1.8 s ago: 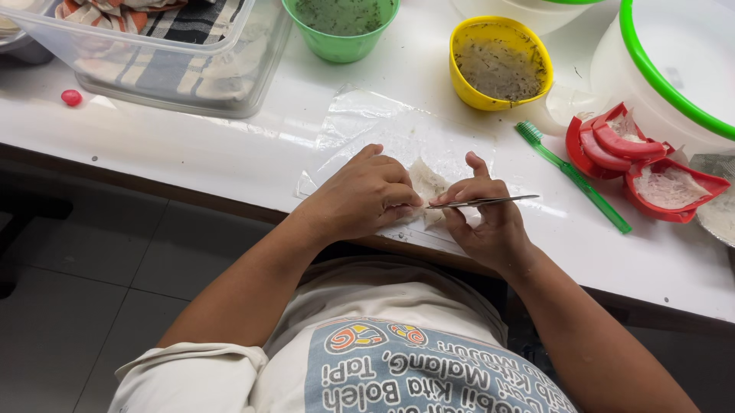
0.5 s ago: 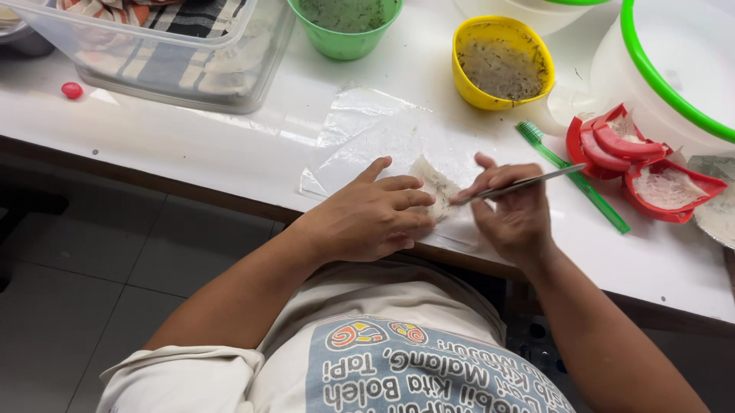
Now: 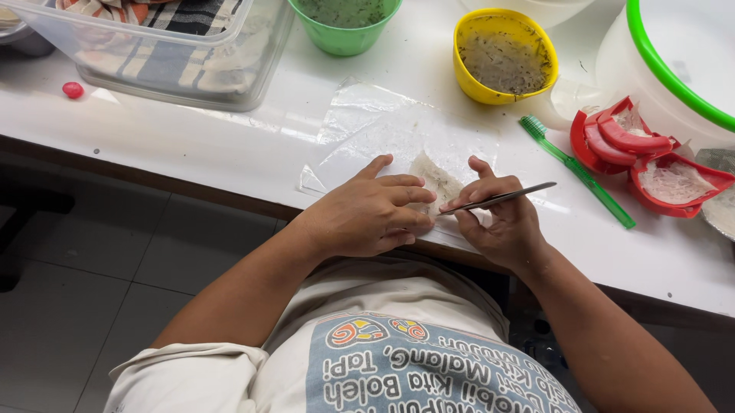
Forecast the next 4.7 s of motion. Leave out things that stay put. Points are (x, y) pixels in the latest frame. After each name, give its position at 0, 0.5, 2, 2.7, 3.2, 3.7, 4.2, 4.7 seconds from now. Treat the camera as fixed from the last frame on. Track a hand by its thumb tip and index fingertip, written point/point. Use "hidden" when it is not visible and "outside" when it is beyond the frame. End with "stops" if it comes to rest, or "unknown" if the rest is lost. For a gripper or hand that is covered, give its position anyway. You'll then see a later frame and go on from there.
left hand: (412, 241)/(432, 226) (421, 233)/(437, 209) stops

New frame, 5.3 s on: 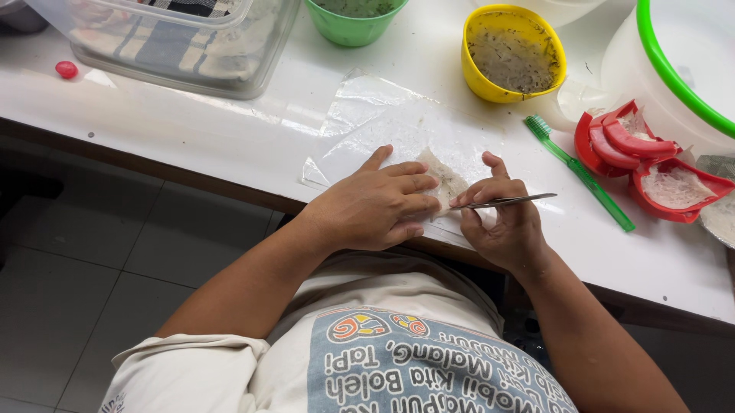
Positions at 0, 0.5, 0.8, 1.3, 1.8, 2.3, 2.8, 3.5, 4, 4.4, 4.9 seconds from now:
metal tweezers: (503, 202) (502, 201) (500, 202) (518, 199) (504, 201) (513, 198) (522, 182) (525, 187) (509, 188) (507, 187) (524, 186)
left hand: (426, 230)/(442, 207) (426, 231)/(441, 207) (426, 230)/(441, 208) (425, 231)/(441, 208) (426, 230)/(441, 206) (426, 231)/(440, 207) (427, 244)/(454, 203) (423, 246)/(454, 209) stops
right hand: (459, 203)/(477, 203) (458, 205)/(476, 202) (459, 205)/(476, 202) (471, 199)/(490, 198) (459, 205)/(478, 202) (465, 202)/(485, 199) (477, 194)/(502, 181) (473, 199)/(501, 187) (464, 199)/(488, 191) (463, 197)/(485, 189) (472, 193)/(499, 184)

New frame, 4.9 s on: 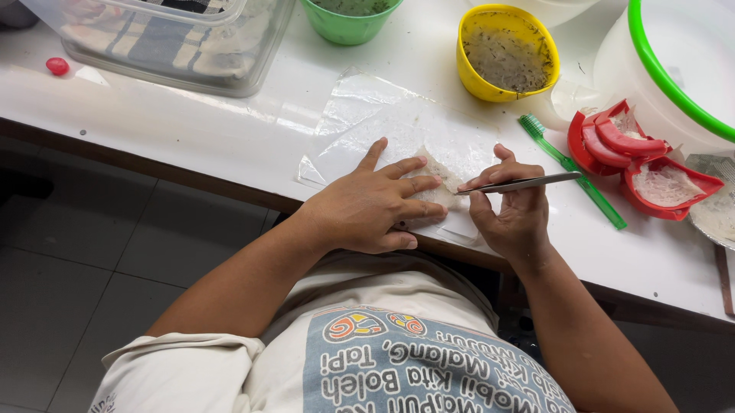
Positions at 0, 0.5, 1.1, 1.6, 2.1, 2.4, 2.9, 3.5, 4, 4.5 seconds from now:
metal tweezers: (519, 184) (614, 124) (597, 65) (501, 183) (485, 187) (492, 186) (490, 185) (493, 176) (501, 174) (505, 169)
left hand: (414, 244)/(446, 211) (413, 245)/(444, 215) (388, 166)/(388, 170) (412, 225)/(420, 215) (412, 231)/(434, 214) (402, 233)/(435, 217) stops
right hand: (468, 191)/(494, 181) (540, 122)/(587, 119) (566, 59)/(577, 55) (454, 195)/(482, 184) (442, 198)/(464, 187) (449, 197)/(474, 187) (447, 200)/(472, 188) (451, 196)/(476, 177) (458, 192)/(483, 177) (457, 188)/(484, 171)

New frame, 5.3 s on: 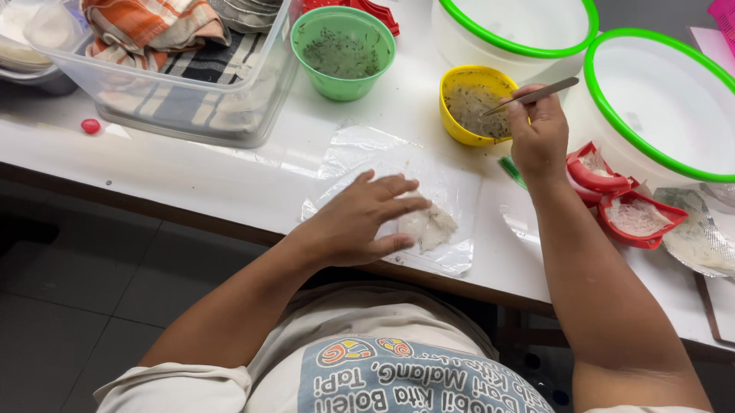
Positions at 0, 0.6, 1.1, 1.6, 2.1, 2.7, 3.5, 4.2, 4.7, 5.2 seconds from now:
metal tweezers: (532, 96) (470, 188) (466, 203) stops
left hand: (411, 243)/(428, 206) (364, 109)/(374, 107) (390, 115)/(388, 111) (388, 109)/(386, 106) (384, 109)/(384, 97) (378, 100)/(380, 104) (431, 103)/(436, 91) (391, 150)/(407, 121) (327, 217)/(324, 230) (449, 131)/(463, 15)
right hand: (515, 105)/(516, 95) (480, 200)/(480, 181) (293, 185)/(295, 168) (196, 338)/(162, 309) (290, 203)/(283, 186) (216, 257)/(208, 232) (307, 216)/(283, 110) (407, 149)/(403, 110) (531, 257)/(532, 257) (553, 245)/(552, 239)

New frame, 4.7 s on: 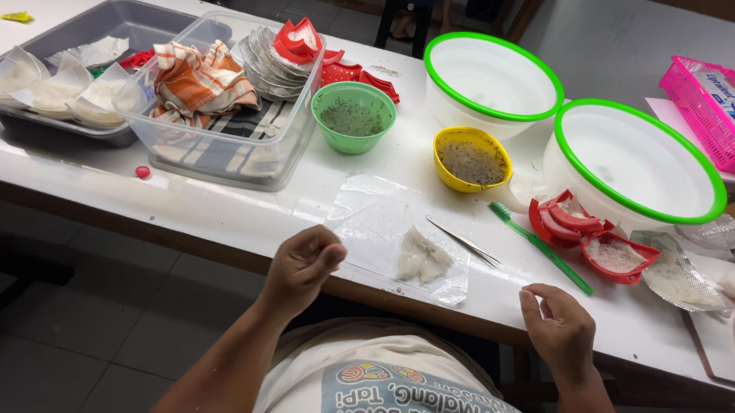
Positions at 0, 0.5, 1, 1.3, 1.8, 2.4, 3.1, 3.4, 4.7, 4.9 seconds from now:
metal tweezers: (464, 242) (464, 242) (455, 245) (473, 224) (456, 232) (456, 233) (503, 164) (481, 226) (467, 228) (465, 228)
left hand: (341, 247)/(337, 260) (441, 174)/(447, 93) (396, 248)/(418, 230) (397, 240)/(410, 230) (393, 270)/(401, 267) (393, 271)/(401, 269) (419, 246)/(427, 234) (419, 250)/(422, 248) (424, 265)/(424, 260) (425, 263)/(425, 260)
right hand: (526, 294)/(528, 293) (544, 280)/(543, 275) (478, 254)/(470, 232) (485, 237)/(480, 217) (431, 243)/(442, 232) (431, 242)/(441, 233) (497, 168)/(494, 165) (455, 231)/(466, 226) (443, 240)/(455, 228) (442, 240)/(453, 229)

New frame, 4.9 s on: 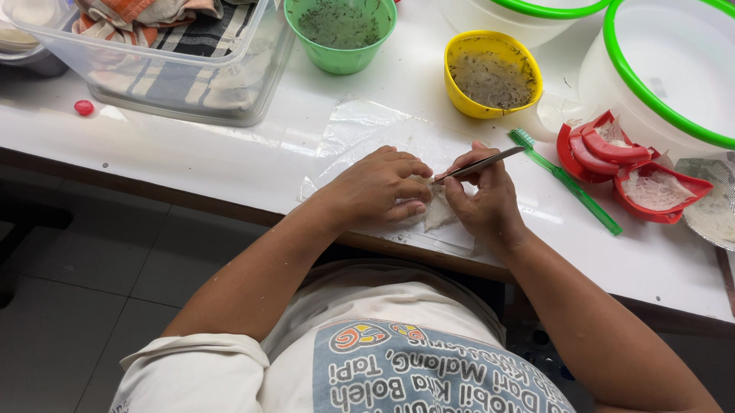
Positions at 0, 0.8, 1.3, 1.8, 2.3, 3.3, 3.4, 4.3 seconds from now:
metal tweezers: (478, 165) (507, 159) (576, 98) (487, 180) (501, 176) (577, 93) (566, 137) (518, 181)
left hand: (428, 206)/(429, 202) (430, 225)/(444, 197) (424, 209)/(434, 187) (427, 220)/(431, 203) (427, 219)/(431, 204) (423, 227)/(436, 206) (426, 211)/(439, 194) (459, 176)/(448, 179)
right hand: (449, 179)/(462, 166) (467, 165)/(488, 151) (553, 100)/(546, 96) (454, 187)/(470, 179) (466, 180)/(483, 176) (558, 97)/(556, 88) (544, 133)/(537, 127) (476, 187)/(497, 181)

